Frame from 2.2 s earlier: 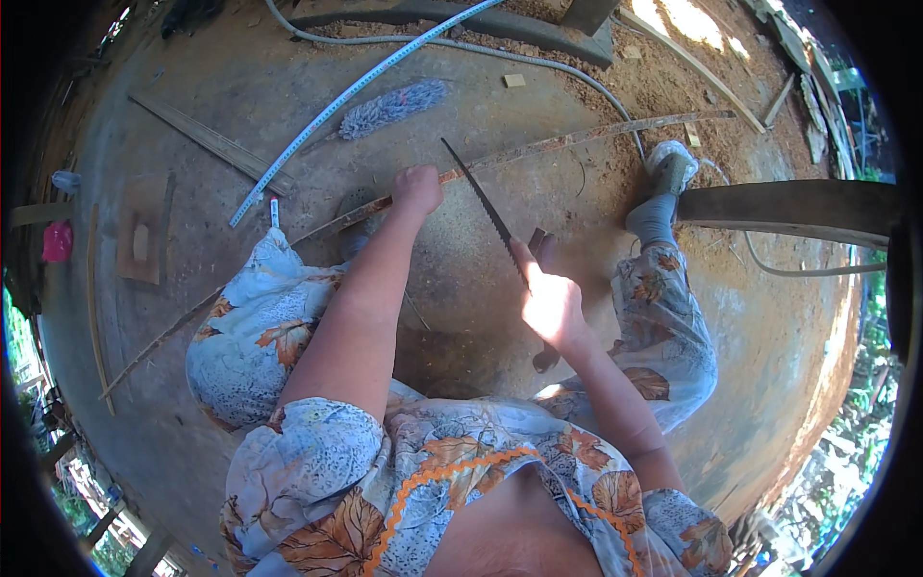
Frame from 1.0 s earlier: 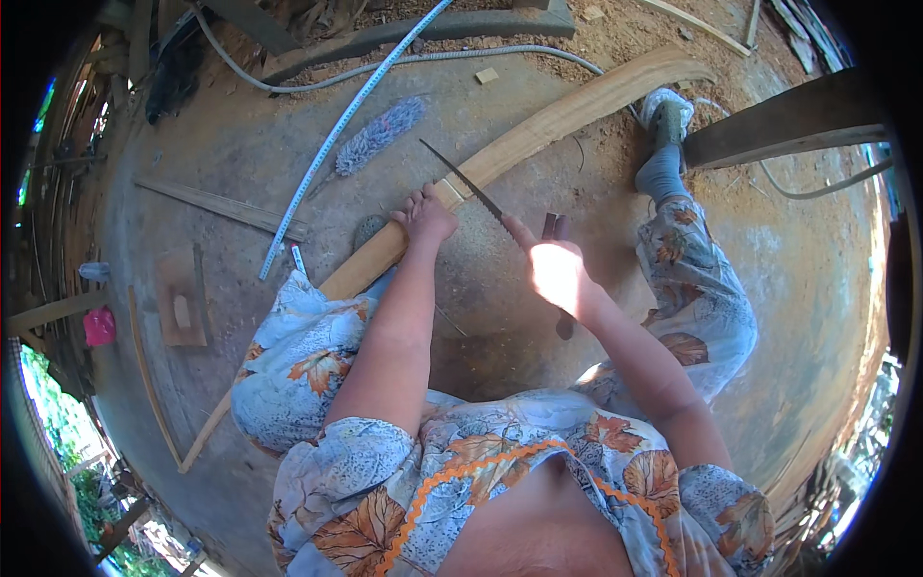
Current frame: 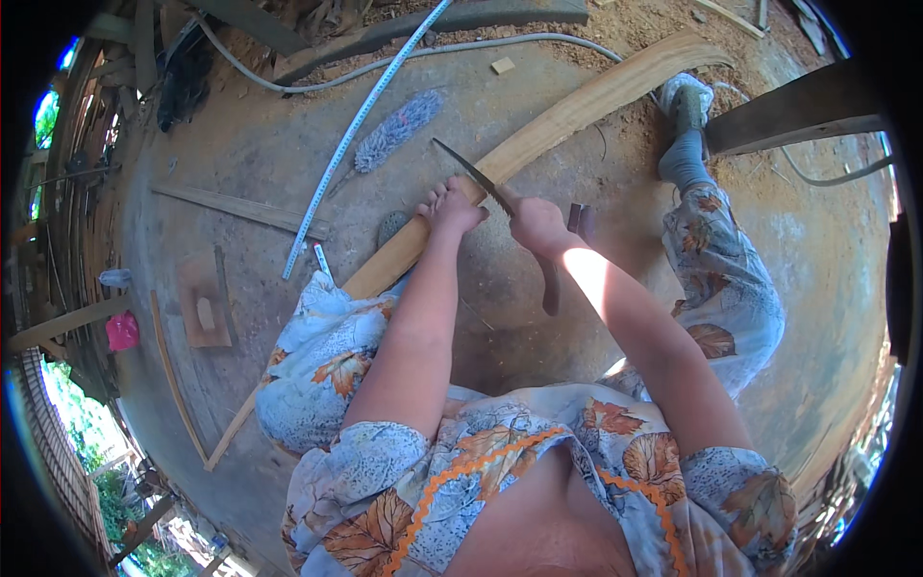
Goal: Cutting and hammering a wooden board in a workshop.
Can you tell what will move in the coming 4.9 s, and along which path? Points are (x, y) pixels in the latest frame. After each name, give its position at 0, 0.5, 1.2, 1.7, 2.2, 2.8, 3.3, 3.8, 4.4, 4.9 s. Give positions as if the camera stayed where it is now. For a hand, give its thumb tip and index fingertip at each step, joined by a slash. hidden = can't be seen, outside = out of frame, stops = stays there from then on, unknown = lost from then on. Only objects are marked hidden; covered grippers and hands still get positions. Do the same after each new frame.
long wooden board: (430, 224) (436, 208) (405, 221) (413, 223) (429, 224) (418, 224) stops
curved hand saw: (512, 213) (568, 192) (532, 222) (519, 210) (546, 220) (540, 241) (511, 212) stops
left hand: (470, 208)/(446, 180) (455, 208)/(444, 185) (456, 187)/(453, 177) (463, 190)/(460, 183) (480, 220)/(465, 184) (473, 208)/(453, 179) (476, 211)/(457, 182) stops
right hand: (520, 221)/(500, 185) (566, 202)/(557, 165) (559, 258)/(536, 212) (537, 220)/(512, 174) (570, 259)/(553, 207) (564, 280)/(542, 228) (532, 242)/(512, 195) (530, 235)/(508, 190) (532, 240)/(510, 194) (527, 233)/(506, 187)

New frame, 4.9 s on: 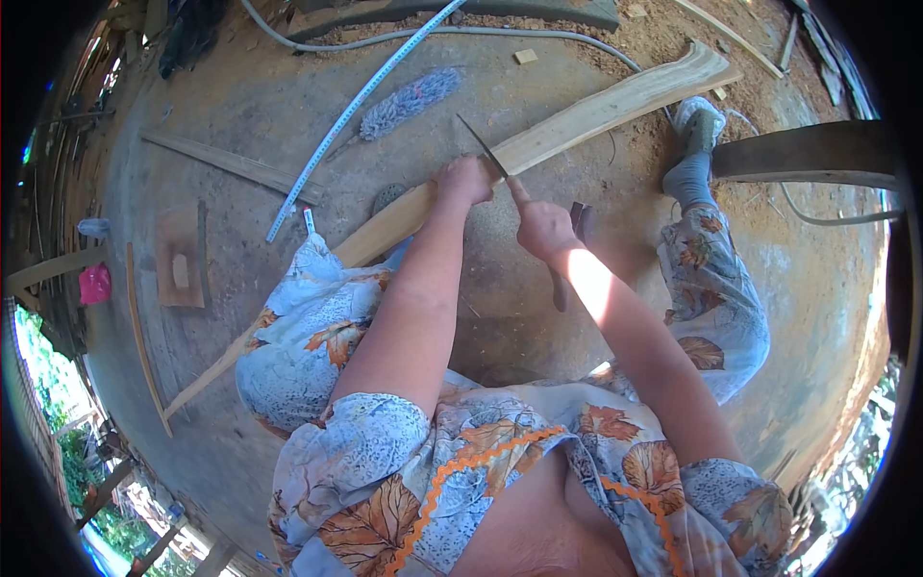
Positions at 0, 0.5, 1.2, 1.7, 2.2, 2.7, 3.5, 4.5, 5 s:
long wooden board: (424, 201) (427, 197) (455, 176) (480, 197) (480, 197) (480, 197) (480, 197) (480, 197) (470, 192)
curved hand saw: (519, 195) (521, 195) (523, 198) (722, 306) (805, 452) (764, 489) (763, 470) stops
claw hammer: hidden hidden (698, 388) (698, 388) (698, 388) (698, 388) (700, 381) (816, 396) (742, 281)
left hand: (483, 194)/(470, 166) (484, 194)/(471, 165) (458, 194)/(449, 157) (370, 132)/(380, 90) (322, 184)/(344, 137) (289, 180)/(283, 136) (241, 232)/(227, 199) (381, 190)/(390, 139) (443, 214)/(440, 157)
right hand: (533, 225)/(520, 177) (537, 229)/(523, 180) (526, 211)/(516, 166) (718, 345)/(721, 267) (786, 457)/(793, 434) (764, 477)/(768, 498) (675, 395)/(684, 395) (801, 382)/(795, 377) (743, 229)/(737, 240)

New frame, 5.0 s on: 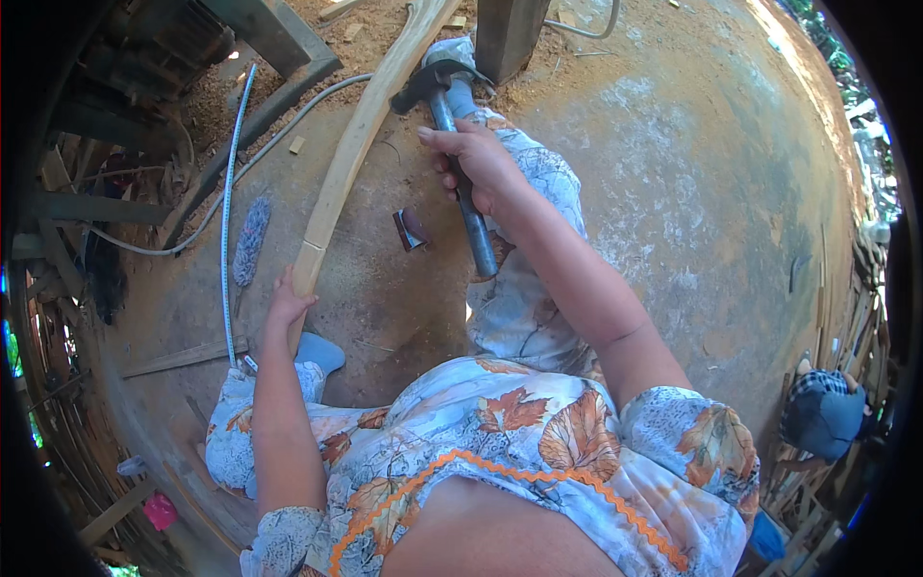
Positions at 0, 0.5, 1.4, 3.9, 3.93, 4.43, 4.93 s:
long wooden board: (304, 277) (303, 277) (300, 296) (214, 297) (214, 297) (240, 307) (241, 279)
claw hammer: (457, 166) (400, 174) (306, 231) (343, 168) (340, 168) (319, 211) (311, 195)
left hand: (314, 301)/(288, 265) (333, 272)/(300, 252) (334, 281)/(300, 258) (159, 461)/(166, 448) (160, 461)/(168, 448) (185, 466)/(192, 454) (183, 457)/(192, 450)
right hand: (420, 131)/(436, 140) (379, 154)/(396, 162) (313, 237)/(322, 232) (311, 144)/(326, 156) (307, 144)/(322, 158) (291, 189)/(306, 187) (287, 184)/(303, 189)

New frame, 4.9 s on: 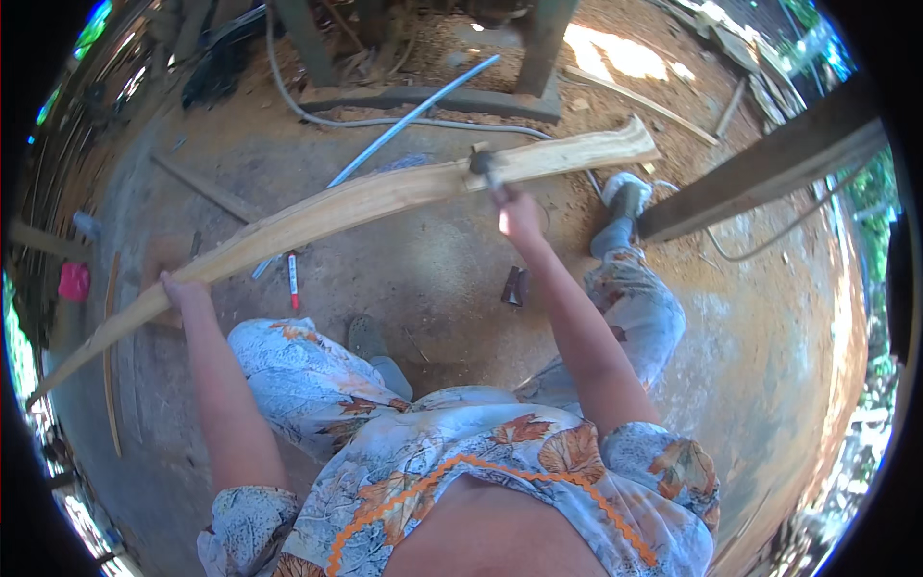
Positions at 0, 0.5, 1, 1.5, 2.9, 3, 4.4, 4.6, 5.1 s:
long wooden board: (361, 202) (358, 210) (352, 205) (364, 220) (366, 244) (364, 245) (371, 269) (362, 278) (326, 296)
claw hammer: (503, 206) (513, 248) (568, 199) (528, 214) (580, 211) (584, 206) (542, 270) (544, 254) (570, 168)
left hand: (159, 282)/(170, 284) (143, 312)/(164, 297) (130, 314)/(148, 289) (126, 308)/(137, 297) (127, 367)/(141, 323) (130, 372)/(142, 329) (162, 364)/(187, 354) (161, 367)/(186, 365) (156, 382)/(167, 391)
right hand: (491, 181)/(491, 194) (501, 219)/(500, 237) (568, 166)/(556, 181) (514, 177)/(515, 200) (582, 180)/(574, 194) (585, 173)/(578, 187) (539, 240)/(535, 253) (543, 224)/(540, 235) (570, 143)/(566, 155)

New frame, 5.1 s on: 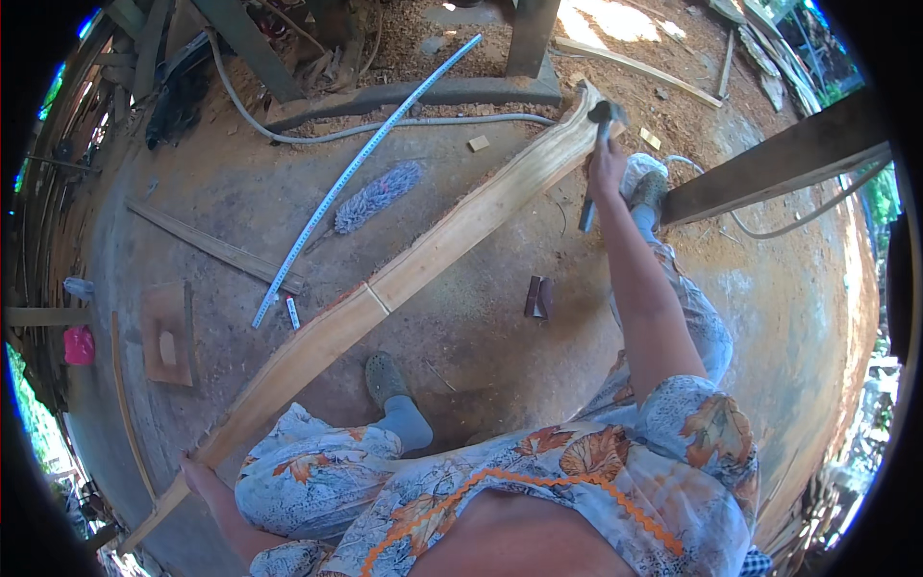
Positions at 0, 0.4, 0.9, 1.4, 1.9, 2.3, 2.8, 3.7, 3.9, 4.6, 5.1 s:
long wooden board: (339, 325) (377, 307) (363, 317) (354, 321) (344, 322) (337, 347) stops
claw hammer: (597, 163) (601, 185) (566, 191) (566, 201) (553, 203) (569, 182) (594, 172) (460, 291) (435, 303) (462, 269) (532, 228)
left hand: (180, 448)/(192, 452) (230, 426)/(223, 422) (229, 396)/(230, 401) (394, 315)/(376, 270) (360, 335)/(350, 295) (353, 363)/(340, 324) stops
right hand: (596, 134)/(591, 148) (575, 168)/(578, 177) (556, 179)/(563, 186) (551, 197)/(561, 199) (545, 179)/(545, 186) (570, 157)/(566, 160) (593, 147)/(591, 150) (459, 287)/(459, 273) (435, 307)/(432, 292) (462, 269)/(463, 257) (530, 209)/(526, 206)

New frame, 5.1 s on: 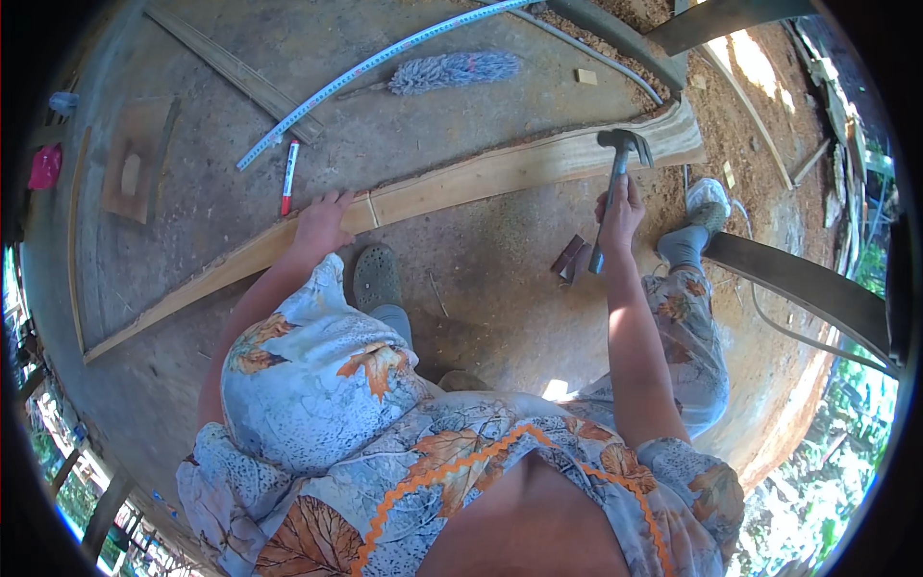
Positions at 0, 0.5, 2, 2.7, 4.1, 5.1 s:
claw hammer: (613, 196) (556, 203) (613, 257) stops
measuring tape strip: (397, 50) (397, 50) (450, 43) (482, 187) (492, 193) (475, 197)
left hand: (347, 242)/(349, 194) (349, 238)/(353, 192) (319, 132)/(318, 124) (318, 268)/(312, 258) (365, 243)/(362, 241) (374, 218)/(369, 213)
right hand: (618, 176)/(611, 170) (557, 186)/(555, 181) (525, 153)/(537, 141) (536, 144)/(516, 154) (562, 164)/(587, 165) (569, 157)/(585, 166)

